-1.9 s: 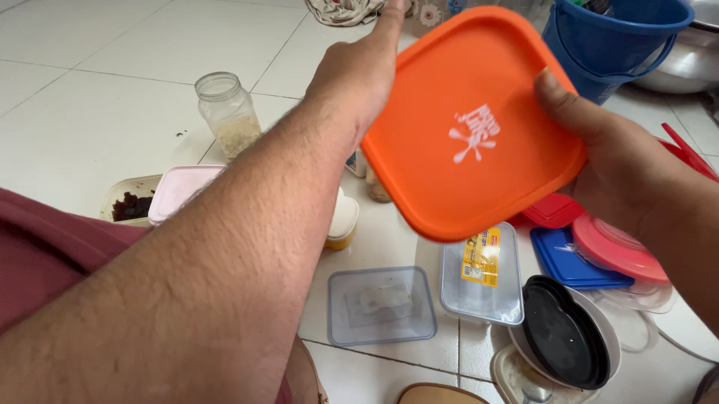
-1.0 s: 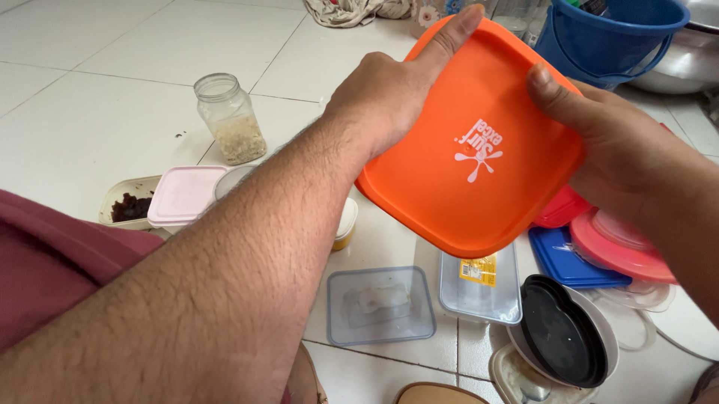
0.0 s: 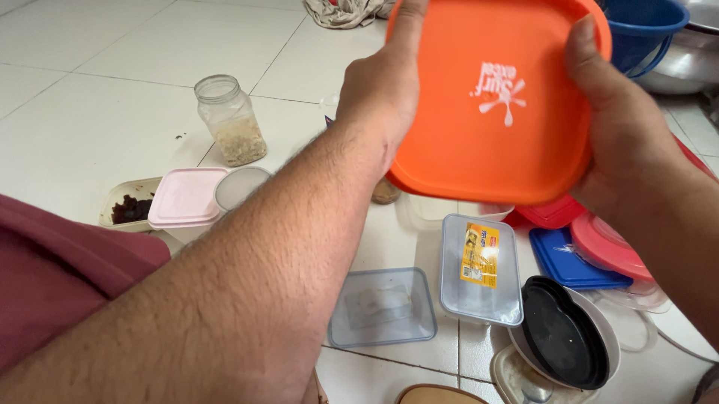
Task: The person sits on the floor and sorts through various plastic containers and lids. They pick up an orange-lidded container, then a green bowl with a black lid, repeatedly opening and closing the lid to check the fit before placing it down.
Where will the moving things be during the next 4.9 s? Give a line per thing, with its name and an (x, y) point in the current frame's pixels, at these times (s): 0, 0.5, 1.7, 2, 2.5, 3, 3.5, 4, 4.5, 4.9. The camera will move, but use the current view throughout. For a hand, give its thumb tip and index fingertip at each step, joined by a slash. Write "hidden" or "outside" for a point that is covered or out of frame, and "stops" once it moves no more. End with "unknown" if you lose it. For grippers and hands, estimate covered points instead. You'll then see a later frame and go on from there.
clear container with orange lid: (497, 95) (495, 83) (529, 101) (536, 120) (533, 115) (533, 148) (531, 146) (491, 122) (547, 141) (695, 146)
left hand: outside/(411, 72) (400, 2)/(410, 90) (410, 22)/(421, 71) (465, 77)/(457, 121) (441, 63)/(424, 111) (437, 59)/(479, 109) (436, 67)/(441, 116) (371, 90)/(399, 125) (435, 111)/(449, 162) (531, 109)/(516, 139)
right hand: (587, 27)/(527, 39) (579, 45)/(535, 62) (581, 68)/(528, 98) (579, 84)/(524, 127) (619, 48)/(526, 89) (593, 69)/(529, 105) (588, 78)/(535, 111) (525, 118)/(502, 164) (578, 126)/(535, 169) outside/(671, 192)

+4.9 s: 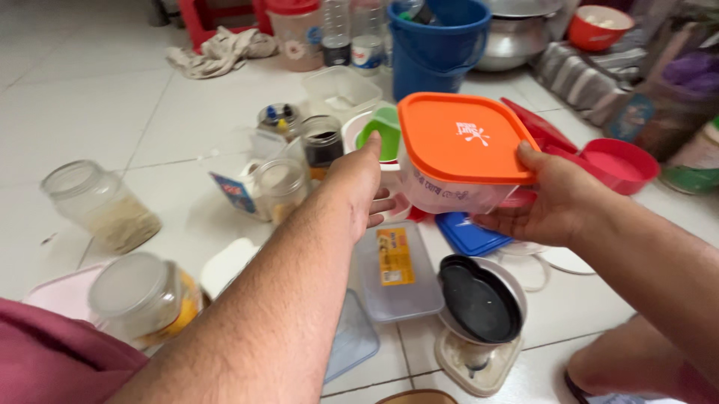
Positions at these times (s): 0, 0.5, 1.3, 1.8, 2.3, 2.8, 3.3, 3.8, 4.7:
clear container with orange lid: (463, 148) (580, 205) (649, 263) (657, 280) (659, 278) (646, 284) stops
clear rectangular box with yellow label: (399, 272) (399, 272) (399, 272) (399, 272) (399, 272) (399, 272) (399, 272) (399, 272) (365, 296)
left hand: (373, 135)/(376, 159) (457, 124)/(448, 150) (460, 161)/(442, 182) (454, 167)/(436, 185) (449, 159)/(432, 179) (417, 165)/(400, 182) (382, 213)/(371, 233) (343, 260)/(327, 276) (344, 256)/(332, 277)
right hand: (525, 144)/(496, 169) (616, 223)/(593, 258) (670, 292)/(640, 289) (695, 333)/(670, 333) (674, 302)/(656, 307) (516, 246)/(502, 253) (457, 232)/(449, 242) (424, 252)/(419, 260) (399, 304)/(403, 289)

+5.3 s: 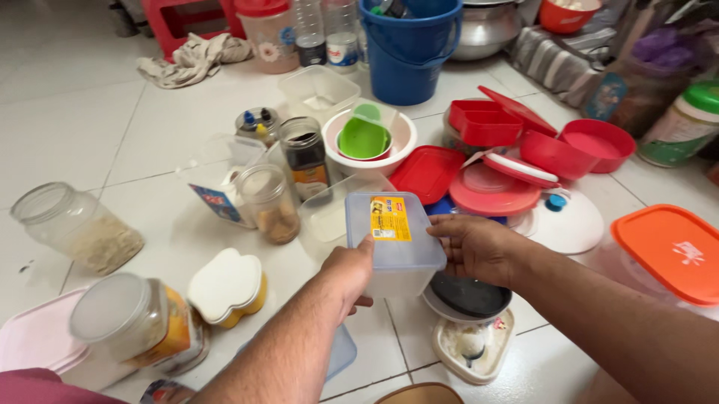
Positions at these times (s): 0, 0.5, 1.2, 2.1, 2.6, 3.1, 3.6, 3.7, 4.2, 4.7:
clear rectangular box with yellow label: (393, 241) (471, 198) outside (681, 233) stops
black plastic lid: (467, 294) (467, 294) (467, 294) (467, 294) (466, 282) (439, 278) (429, 299) (429, 293) (380, 243) (377, 249)
round white plastic plate: (461, 316) (461, 316) (461, 316) (461, 316) (456, 304) (430, 302) (414, 296) stops
left hand: (369, 237)/(366, 259) (436, 192)/(428, 213) (453, 188)/(448, 206) (412, 187)/(414, 204) (376, 224)/(374, 242) (348, 246)/(349, 264) (368, 247)/(366, 265) (370, 246)/(367, 264) (368, 234)/(361, 243) (351, 231)/(355, 235)
right hand: (434, 228)/(427, 224) (505, 206)/(492, 229) outside (623, 255)/(612, 269) (492, 285)/(499, 286) (486, 288)/(483, 294) (475, 285)/(475, 291) (469, 275)/(472, 278) (423, 249)/(426, 250) (399, 224)/(396, 237)

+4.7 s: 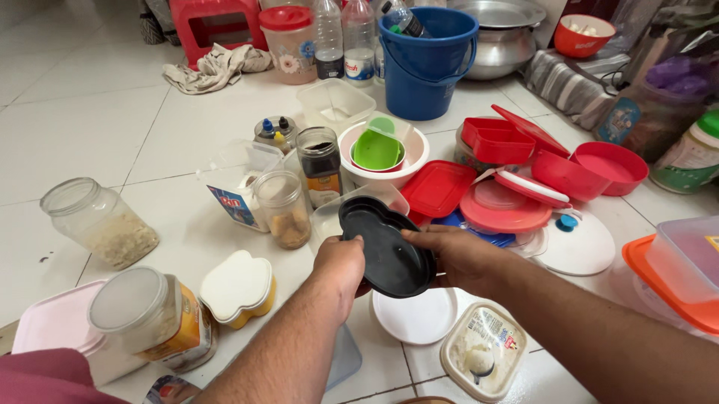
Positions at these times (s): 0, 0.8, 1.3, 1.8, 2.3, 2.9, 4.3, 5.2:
black plastic lid: (386, 247) (369, 209) (340, 160) (342, 154) (334, 161) (338, 166) (389, 175) (417, 172)
green plastic bowl: (376, 147) (376, 147) (376, 147) (380, 117) (380, 122) (377, 126) (416, 209) (387, 195)
left hand: (359, 236)/(362, 241) (340, 204)/(351, 213) (317, 166)/(324, 168) (318, 161)/(324, 163) (311, 168)/(318, 170) (315, 172)/(320, 174) (369, 174)/(361, 178) (369, 130)/(393, 170)
right hand: (406, 231)/(402, 244) (420, 171)/(419, 182) (399, 155)/(403, 144) (388, 144)/(397, 133) (393, 136)/(403, 135) (401, 131)/(411, 133) (436, 177)/(434, 174) (442, 189)/(438, 173)

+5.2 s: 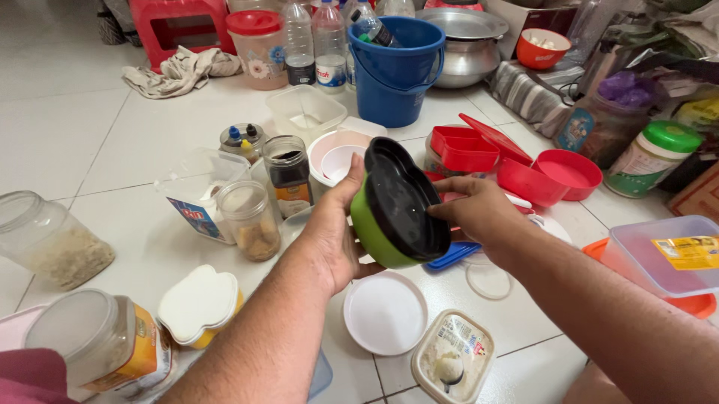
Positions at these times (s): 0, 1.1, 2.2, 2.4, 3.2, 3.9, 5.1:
black plastic lid: (406, 200) (381, 170) (400, 188) (397, 188) (399, 184) (407, 179) (417, 207)
green plastic bowl: (376, 230) (365, 214) (370, 202) (369, 203) (372, 201) (374, 191) (376, 244)
left hand: (354, 153)/(378, 191) (347, 156)/(364, 190) (356, 144)/(370, 176) (354, 145)/(370, 176) (367, 140)/(366, 169) (382, 137)/(375, 161) (414, 175)/(410, 191)
right hand: (429, 210)/(424, 193) (377, 178)/(401, 152) (401, 168)/(391, 162) (394, 172)/(387, 163) (400, 174)/(389, 161) (435, 148)/(395, 159) (438, 154)/(422, 168)

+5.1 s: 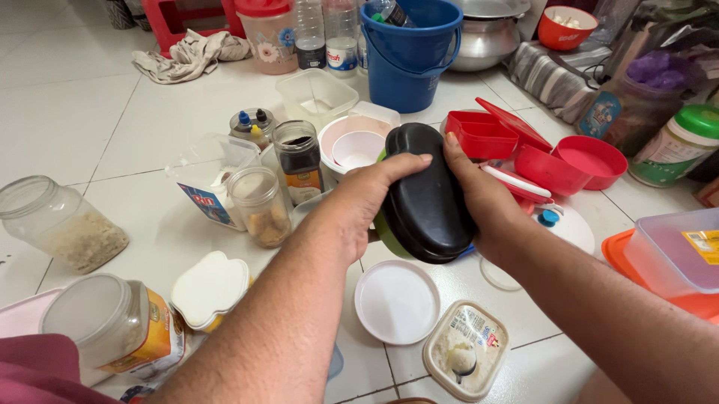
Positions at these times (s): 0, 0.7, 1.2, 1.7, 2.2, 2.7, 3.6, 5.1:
black plastic lid: (427, 193) (407, 181) (390, 171) (372, 166) (373, 174) (378, 181) (378, 177) (423, 196)
green plastic bowl: (385, 230) hidden hidden hidden hidden hidden hidden (388, 191)
left hand: (425, 159)/(421, 176) (408, 130)/(391, 139) (352, 112)/(367, 138) (319, 112)/(344, 137) (324, 113)/(325, 146) (335, 120)/(320, 156) (382, 126)/(329, 132) (414, 138)/(343, 161)
right hand: (450, 138)/(433, 154) (422, 135)/(414, 122) (402, 132)/(436, 126) (393, 137)/(421, 135) (396, 138)/(415, 130) (403, 147)/(404, 147) (412, 152)/(409, 138) (453, 115)/(383, 169)

